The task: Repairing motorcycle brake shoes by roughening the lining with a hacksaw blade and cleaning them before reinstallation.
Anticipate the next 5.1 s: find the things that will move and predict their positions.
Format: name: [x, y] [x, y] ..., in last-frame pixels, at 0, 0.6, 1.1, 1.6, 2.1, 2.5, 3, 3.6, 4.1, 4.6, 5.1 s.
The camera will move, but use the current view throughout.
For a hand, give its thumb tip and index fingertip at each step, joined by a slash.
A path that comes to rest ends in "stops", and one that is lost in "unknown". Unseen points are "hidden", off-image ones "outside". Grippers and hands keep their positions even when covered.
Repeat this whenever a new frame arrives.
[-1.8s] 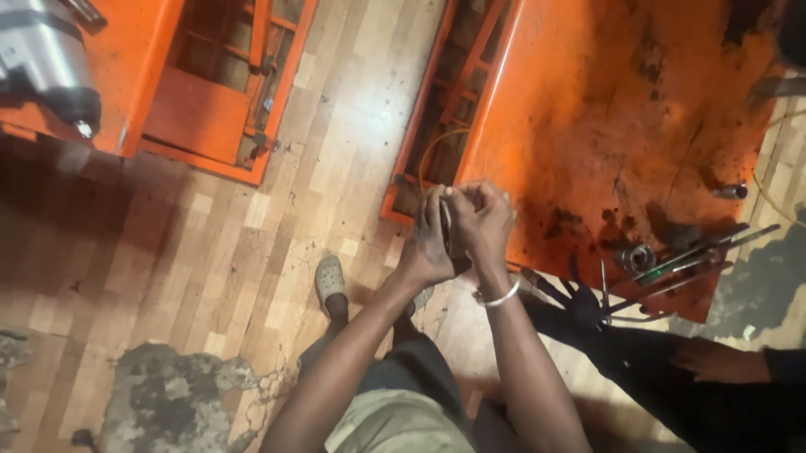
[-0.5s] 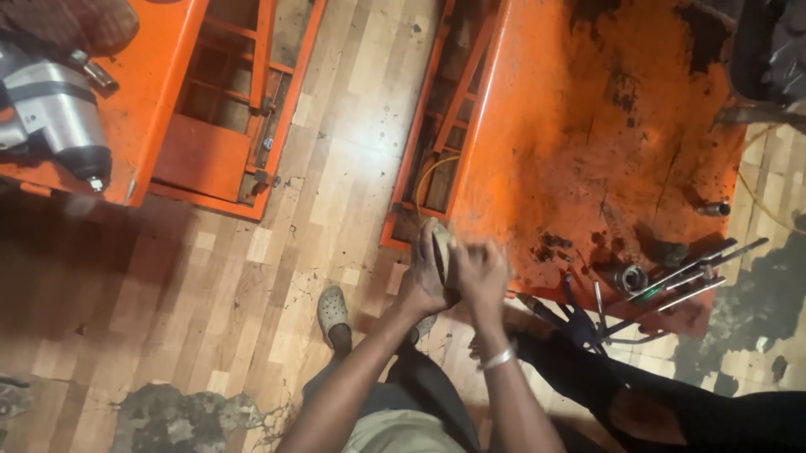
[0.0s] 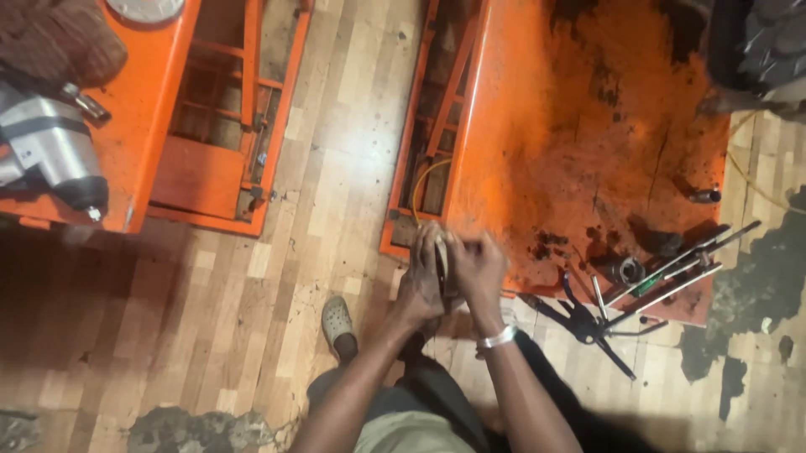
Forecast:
small dark sandpaper piece: hidden [469, 239] [477, 274] [464, 236] [473, 264] [470, 258] [466, 250] [462, 239] hidden hidden hidden
left hand: [470, 290]/[428, 223] [467, 289]/[433, 227] [461, 278]/[429, 220] [460, 288]/[431, 222] [464, 274]/[432, 215] [466, 282]/[442, 221] [458, 278]/[444, 220] [460, 283]/[428, 215] [453, 278]/[426, 208] [457, 282]/[428, 214] [459, 276]/[427, 215]
right hand: [452, 240]/[461, 247] [453, 239]/[462, 248] [456, 256]/[465, 263] [446, 236]/[461, 247] [450, 249]/[462, 255] [442, 228]/[453, 232] [443, 237]/[456, 242] [438, 232]/[448, 235] [445, 232]/[456, 238] [455, 215]/[463, 219] [450, 239]/[459, 240]

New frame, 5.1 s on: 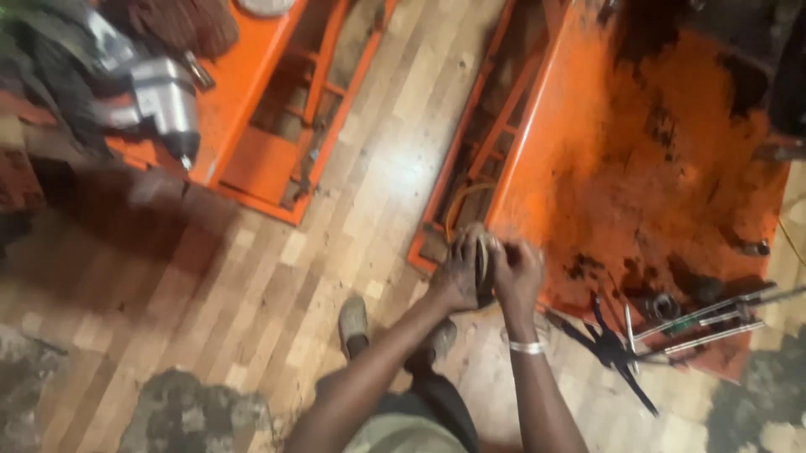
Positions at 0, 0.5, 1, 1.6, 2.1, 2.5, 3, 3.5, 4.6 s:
ring-shaped brake shoe pair: [484, 267] [486, 258] [485, 254] [491, 259] [488, 259] [493, 262] [494, 267] [492, 264] [488, 249]
small dark sandpaper piece: hidden [511, 272] hidden hidden [514, 276] [521, 270] hidden hidden [526, 252]
left hand: [495, 287]/[474, 223] [498, 273]/[475, 216] [499, 287]/[476, 218] [495, 291]/[486, 220] [500, 278]/[481, 219] [502, 281]/[487, 221] [514, 289]/[486, 221] [506, 299]/[485, 228] [509, 278]/[467, 206]
right hand: [494, 248]/[502, 251] [495, 251]/[504, 254] [495, 229]/[500, 233] [532, 235]/[531, 234] [495, 263]/[499, 265] [500, 258]/[506, 260] [502, 251]/[515, 264] [502, 227]/[509, 238] [510, 242]/[515, 244]

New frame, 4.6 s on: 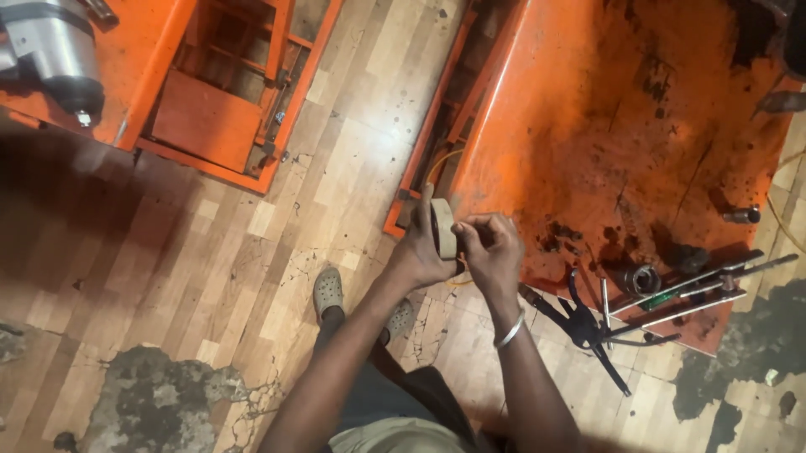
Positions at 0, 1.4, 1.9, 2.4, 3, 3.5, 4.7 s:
small dark sandpaper piece: [479, 234] hidden hidden hidden hidden hidden [500, 242]
left hand: [464, 261]/[420, 181] [480, 262]/[415, 184] [469, 254]/[412, 183] [456, 253]/[417, 176] [445, 254]/[410, 183] [456, 263]/[416, 186] [470, 262]/[433, 174]
right hand: [462, 224]/[467, 225] [499, 207]/[497, 209] [444, 191]/[453, 194] [449, 235]/[454, 236] [445, 231]/[449, 233] [448, 195]/[453, 197] [487, 230]/[484, 229]

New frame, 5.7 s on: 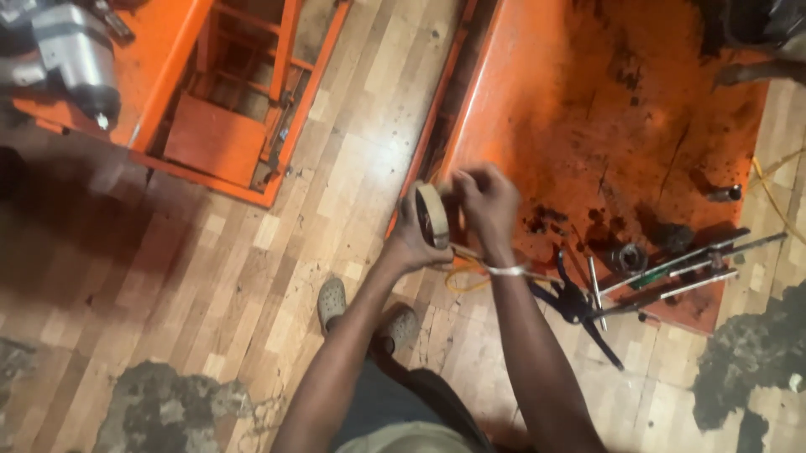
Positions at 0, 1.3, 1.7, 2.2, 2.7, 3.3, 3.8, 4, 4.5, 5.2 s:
left hand: [452, 253]/[415, 181] [455, 238]/[412, 170] [460, 228]/[411, 172] [465, 243]/[409, 177] [464, 244]/[423, 178] [458, 234]/[415, 176] [449, 241]/[421, 175] [456, 225]/[417, 172] [458, 252]/[416, 180] [454, 252]/[419, 179]
right hand: [458, 174]/[459, 176] [453, 224]/[456, 223] [451, 207]/[462, 214] [437, 178]/[447, 180] [444, 198]/[456, 202] [443, 207]/[455, 212] [442, 195]/[450, 200] [443, 199]/[453, 204] [443, 213]/[458, 225] [437, 183]/[450, 191]

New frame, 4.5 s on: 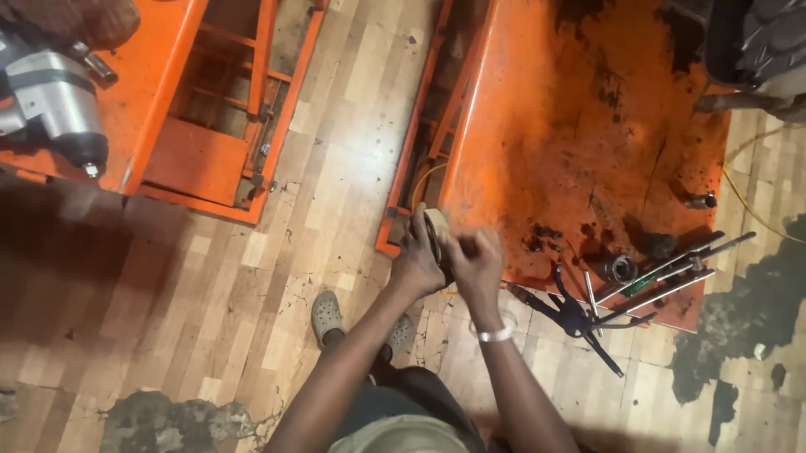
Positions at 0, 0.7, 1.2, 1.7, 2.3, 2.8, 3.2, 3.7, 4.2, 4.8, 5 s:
ring-shaped brake shoe pair: [437, 240] [433, 240] [432, 247] [430, 241] [427, 253] [406, 234] [424, 243] [421, 245] [430, 246] [174, 366] [82, 404]
small dark sandpaper piece: hidden hidden hidden [481, 208] [456, 274] hidden hidden hidden hidden [292, 272] [292, 272]
left hand: [460, 274]/[414, 204] [456, 274]/[418, 204] [452, 273]/[422, 207] [450, 266]/[420, 210] [446, 262]/[418, 214] [425, 273]/[399, 192] [438, 267]/[414, 210] [437, 268]/[409, 211] [452, 276]/[413, 215] [174, 380]/[173, 333] [51, 444]/[54, 382]
right hand: [444, 237]/[459, 247] [436, 207]/[448, 214] [435, 212]/[445, 218] [459, 200]/[466, 205] [435, 253]/[444, 257] [464, 228]/[467, 229] [434, 253]/[442, 257] [428, 230]/[439, 238] [432, 230]/[441, 231] [347, 198]/[351, 159] [191, 261]/[177, 236]

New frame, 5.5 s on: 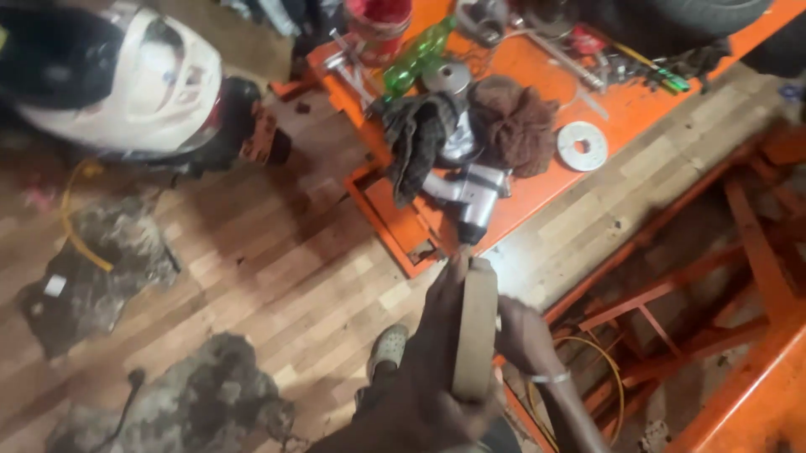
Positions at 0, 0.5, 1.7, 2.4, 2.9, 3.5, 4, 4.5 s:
ring-shaped brake shoe pair: [475, 330] [594, 221] hidden outside outside outside outside outside
left hand: [490, 370]/[455, 267] [472, 293]/[492, 278] outside [561, 401]/[581, 398] [619, 415]/[628, 394] [493, 339]/[494, 329] [507, 382]/[508, 369] outside
right hand: [487, 321]/[486, 302] [512, 351]/[538, 311] outside outside outside outside outside outside

